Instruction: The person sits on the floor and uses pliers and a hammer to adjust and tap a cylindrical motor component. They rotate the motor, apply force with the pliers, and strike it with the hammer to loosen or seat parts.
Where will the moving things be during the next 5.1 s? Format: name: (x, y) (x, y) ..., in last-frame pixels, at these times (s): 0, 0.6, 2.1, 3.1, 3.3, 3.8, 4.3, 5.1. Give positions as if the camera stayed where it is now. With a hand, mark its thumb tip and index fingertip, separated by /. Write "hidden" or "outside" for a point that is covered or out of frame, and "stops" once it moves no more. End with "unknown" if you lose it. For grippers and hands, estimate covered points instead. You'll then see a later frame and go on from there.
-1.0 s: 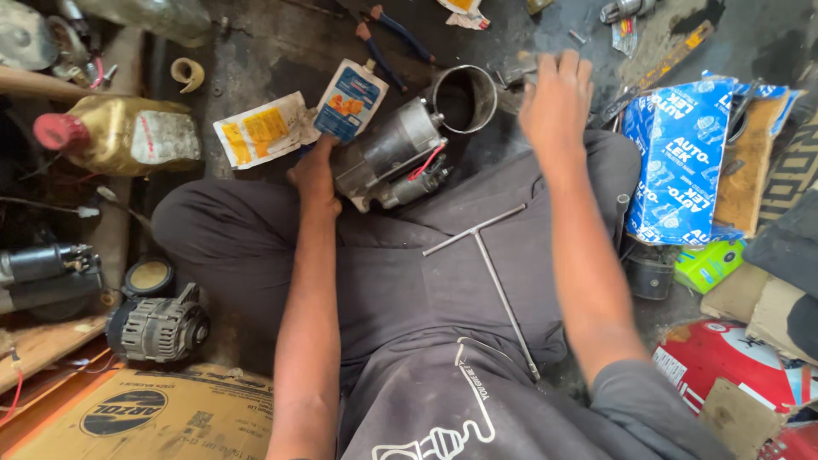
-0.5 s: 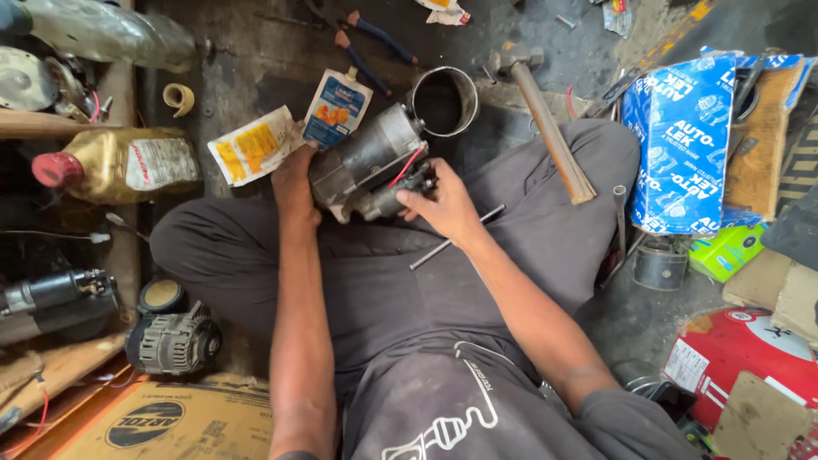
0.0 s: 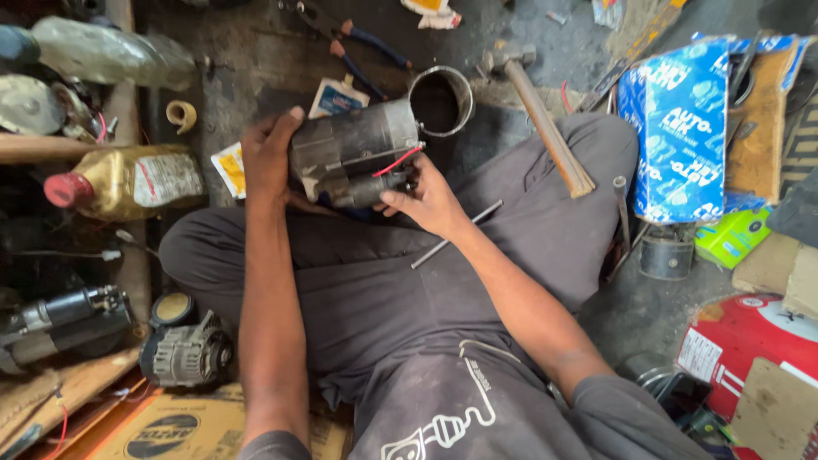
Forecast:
left hand: (296, 114)/(303, 123) (290, 121)/(300, 131) (295, 129)/(304, 130) (299, 143)/(302, 134) (297, 148)/(308, 144) stops
right hand: (388, 191)/(394, 156) (386, 192)/(394, 156) (417, 135)/(414, 116) (390, 188)/(392, 167) (394, 185)/(395, 163) (393, 178)/(396, 153) (393, 179)/(395, 151) (480, 148)/(495, 141)

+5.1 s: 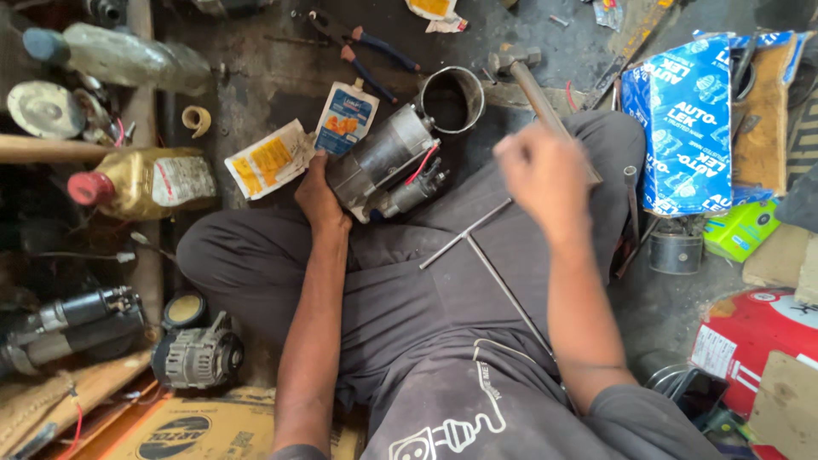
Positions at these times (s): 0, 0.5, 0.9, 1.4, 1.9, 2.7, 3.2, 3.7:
wooden-handled hammer: (544, 110) (528, 96) (478, 136) (465, 142) (537, 158) (467, 150) (488, 157) (464, 169)
left hand: (321, 153)/(328, 149) (325, 154)/(334, 156) (328, 153)/(341, 157) (327, 155)/(341, 156) (332, 155)/(346, 157) (333, 156)/(347, 160) (330, 151)/(343, 151) (324, 152)/(332, 149)
right hand: (499, 151)/(514, 145) (523, 120)/(532, 94) (479, 159)/(488, 126) (469, 165)/(477, 130) (501, 173)/(514, 143) (470, 170)/(475, 138) (446, 164)/(474, 156) (428, 176)/(452, 168)

